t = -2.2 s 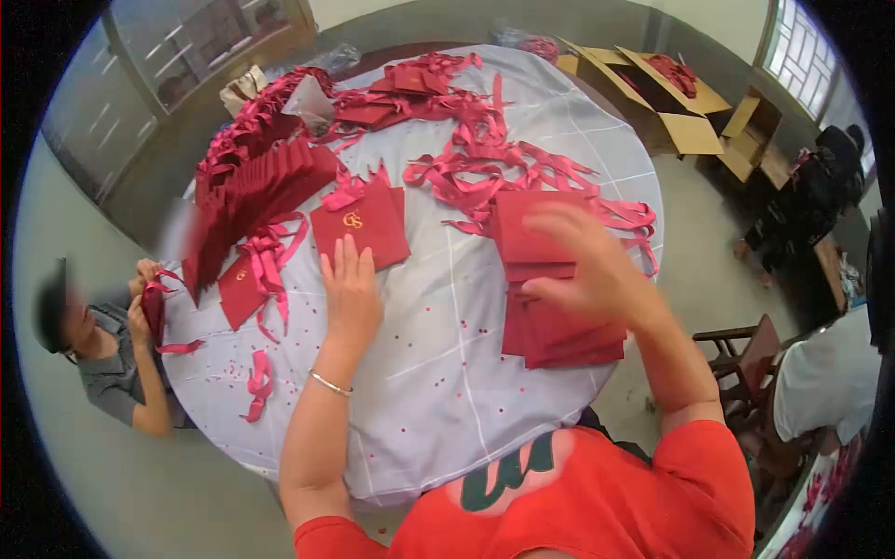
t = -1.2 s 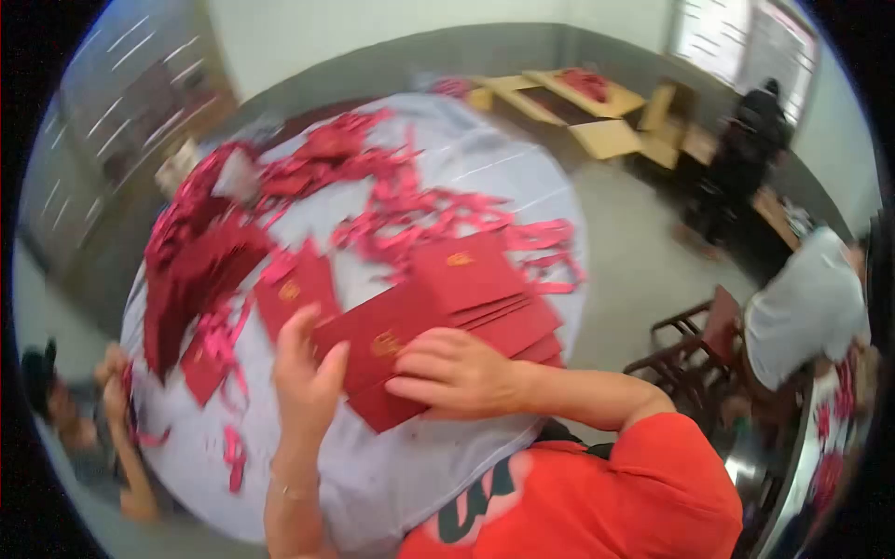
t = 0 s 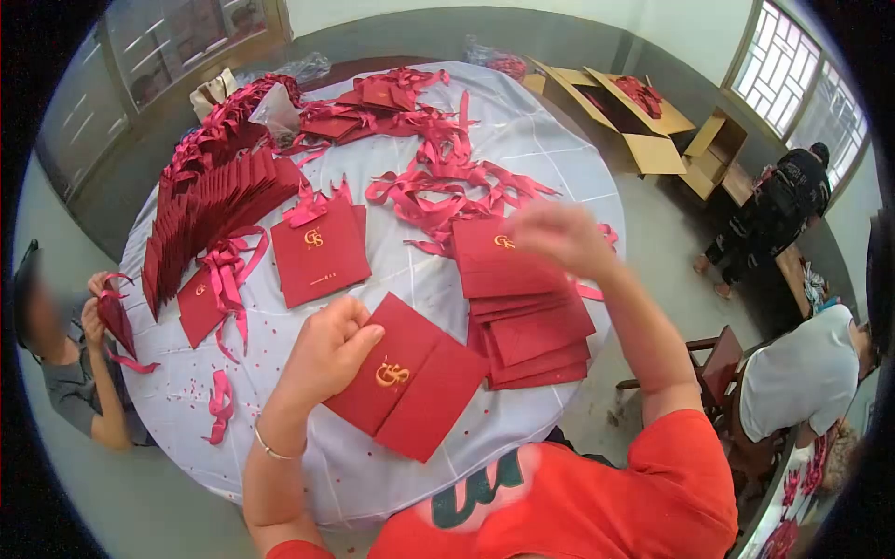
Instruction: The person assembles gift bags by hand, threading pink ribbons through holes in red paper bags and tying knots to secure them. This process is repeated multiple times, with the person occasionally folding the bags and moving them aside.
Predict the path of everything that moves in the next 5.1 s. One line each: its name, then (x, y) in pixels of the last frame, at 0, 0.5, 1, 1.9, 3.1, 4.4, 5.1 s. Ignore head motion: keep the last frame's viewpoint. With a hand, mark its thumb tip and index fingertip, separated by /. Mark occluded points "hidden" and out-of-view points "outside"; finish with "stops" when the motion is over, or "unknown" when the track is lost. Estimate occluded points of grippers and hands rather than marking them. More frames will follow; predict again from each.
red paper gift bag with gold logo: (406, 377) (404, 413) (406, 424) (417, 439) (422, 442) (426, 435) (431, 451)
pink satin ribbon: hidden (541, 202) (548, 160) (525, 304) (525, 318) (528, 315) (535, 332)
left hand: (375, 329)/(359, 331) (402, 369)/(389, 361) (414, 372)/(399, 369) (427, 389)/(433, 385) (428, 415)/(436, 404) (422, 384)/(433, 381) (425, 391)/(436, 383)
right hand: (513, 246)/(508, 229) (556, 197)/(560, 194) (590, 149)/(587, 143) (502, 387)/(490, 374) (447, 390)/(446, 382) (449, 389)/(448, 384) (441, 402)/(448, 387)

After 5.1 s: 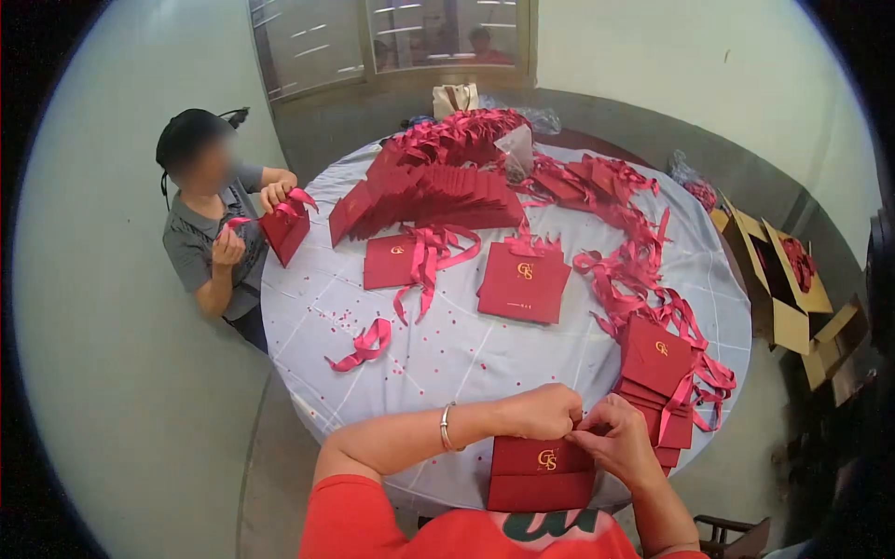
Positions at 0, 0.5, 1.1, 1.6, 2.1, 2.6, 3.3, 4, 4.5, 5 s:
red paper gift bag with gold logo: (544, 470) (545, 475) (564, 486) (572, 487) (568, 469) (544, 466) (542, 467) (538, 465) stops
pink satin ribbon: (667, 415) (632, 456) (621, 462) (618, 462) (587, 407) (579, 437) (598, 433) (585, 434) (556, 414) (550, 405)
left hand: (563, 425)/(571, 425) (580, 439)/(576, 425) (588, 456)/(589, 432) (587, 449)/(589, 432) (585, 445)/(584, 433) (566, 426)/(565, 416) (563, 423)/(563, 419) (552, 419)/(553, 418) (547, 421)/(565, 405) (540, 420)/(550, 407)
right hand: (575, 437)/(587, 429) (591, 424)/(580, 414) (580, 442)/(569, 437) (572, 434)/(566, 417) (593, 359)/(601, 344) (597, 458)/(606, 436) (637, 452)/(639, 443) (625, 416)/(628, 401) (559, 431)/(559, 419) (549, 432)/(551, 419)

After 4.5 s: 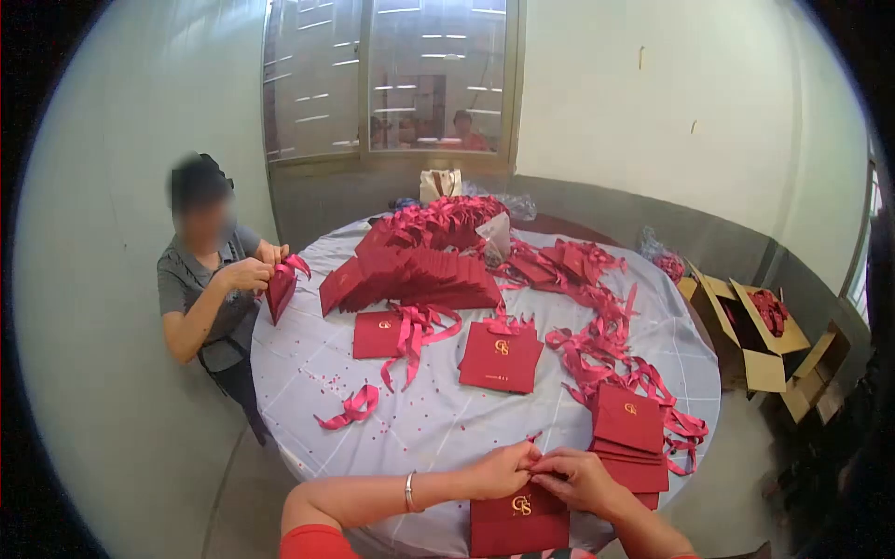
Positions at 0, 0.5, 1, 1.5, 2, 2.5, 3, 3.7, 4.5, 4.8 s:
red paper gift bag with gold logo: (520, 514) (518, 509) (518, 511) (512, 512) (516, 508) (514, 509) (519, 506) (519, 505) (517, 495) (522, 496)
left hand: (526, 473)/(541, 459) (519, 473)/(528, 461) (522, 474)/(531, 467) (516, 472)/(520, 466) (516, 472)/(518, 466) (515, 471)/(519, 459) (508, 465)/(512, 458) (496, 477)/(503, 475) (492, 467)/(493, 469) (496, 467)/(500, 472)
right hand: (537, 480)/(537, 469) (529, 481)/(529, 470) (530, 483)/(533, 474) (528, 481)/(528, 470) (531, 477)/(531, 469) (535, 478)/(534, 470) (536, 470)/(535, 461) (533, 469)/(534, 461) (571, 465)/(577, 455) (574, 464)/(572, 453)

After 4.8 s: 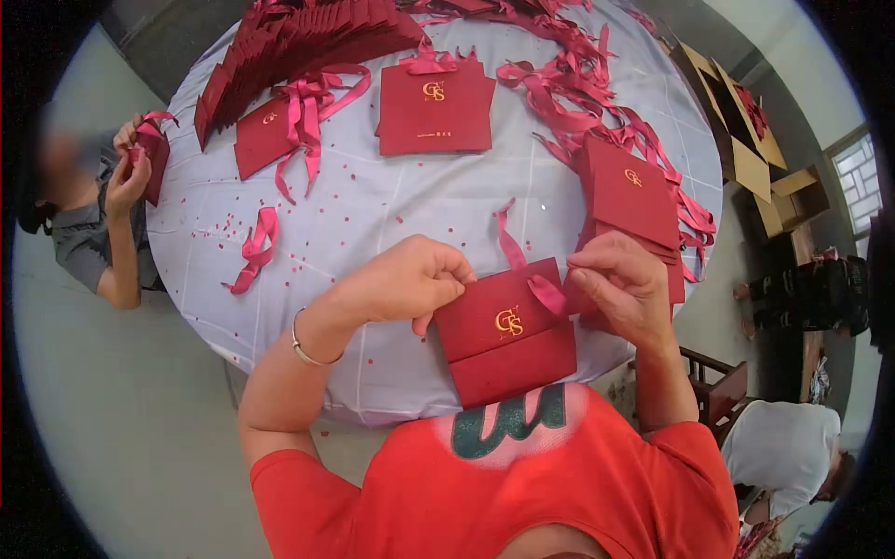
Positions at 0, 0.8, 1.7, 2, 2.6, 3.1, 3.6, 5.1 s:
red paper gift bag with gold logo: (506, 331) (509, 336) (514, 344) (514, 343) (513, 343) (512, 345) (501, 355) (503, 338)
pink satin ribbon: (543, 289) (513, 260) (508, 265) (509, 264) (508, 261) (514, 262) (506, 274) (510, 264)
left hand: (459, 290)/(467, 293) (470, 296)/(471, 306) (478, 321)/(480, 313) (482, 316)/(475, 313) (484, 312)/(471, 312) (483, 309)/(476, 310) (482, 309)/(477, 305) (469, 287)/(472, 297)
right hand: (578, 277)/(575, 262) (527, 285)/(523, 272) (525, 293)/(524, 280) (524, 291)/(523, 277) (523, 288)/(523, 274) (524, 287)/(525, 273) (496, 328)/(488, 318) (515, 299)/(514, 286)

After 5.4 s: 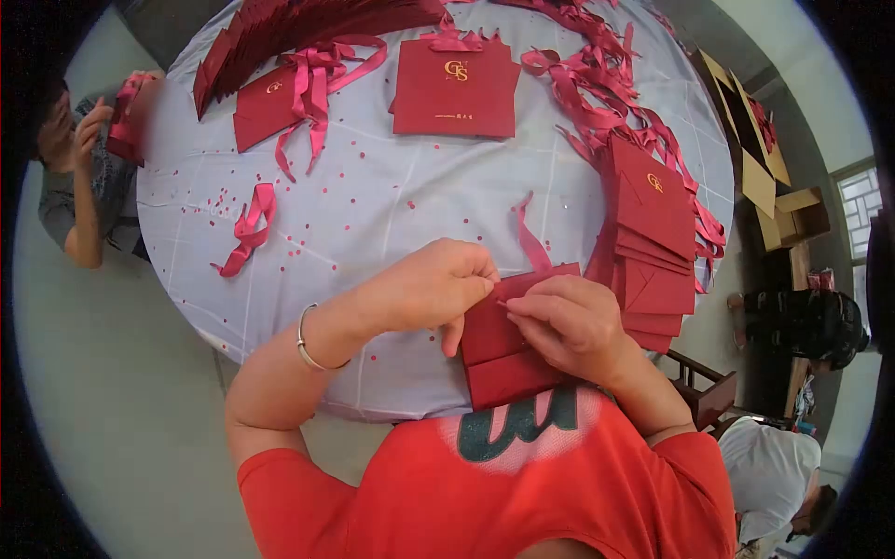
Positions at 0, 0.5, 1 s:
right hand: (518, 317)/(521, 304) (514, 316)/(523, 318) (494, 332)/(490, 320)

